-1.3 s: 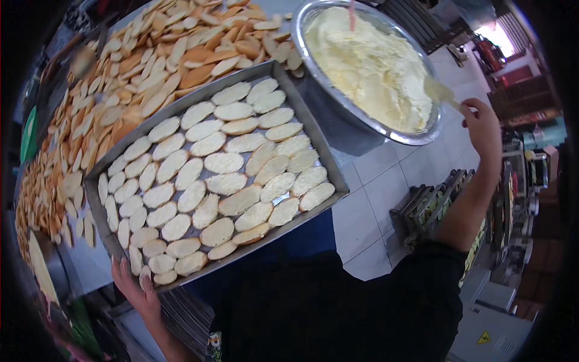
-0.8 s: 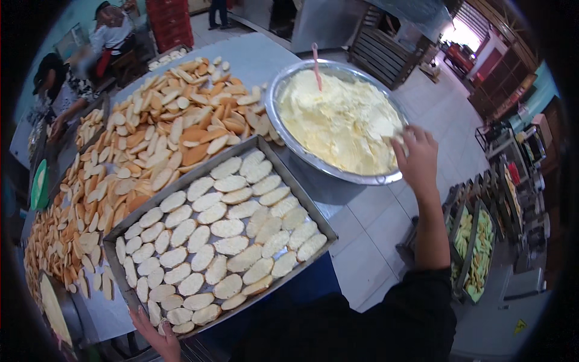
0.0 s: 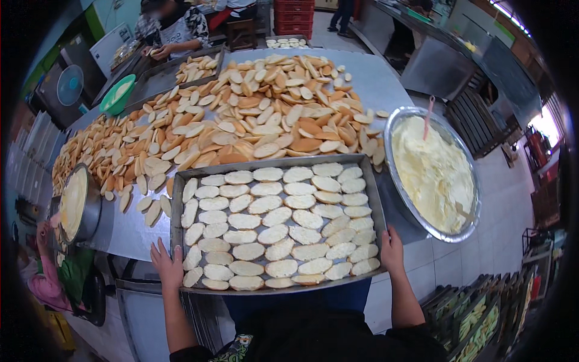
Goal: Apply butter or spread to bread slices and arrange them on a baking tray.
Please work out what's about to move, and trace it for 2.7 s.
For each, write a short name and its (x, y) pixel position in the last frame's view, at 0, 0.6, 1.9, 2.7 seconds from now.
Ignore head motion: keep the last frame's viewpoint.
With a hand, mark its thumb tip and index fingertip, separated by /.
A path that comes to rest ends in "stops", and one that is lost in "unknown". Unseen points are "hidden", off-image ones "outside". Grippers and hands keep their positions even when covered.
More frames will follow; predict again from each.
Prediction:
metal baking tray of buttered bread slices: (279, 224) (274, 228) (283, 226) (294, 232)
left hand: (177, 250)/(159, 240) (184, 259)/(168, 252) (176, 247)/(172, 250) (165, 244)/(161, 249)
right hand: (385, 234)/(388, 226) (387, 239)/(385, 235) (383, 229)/(382, 231) (387, 234)/(386, 241)

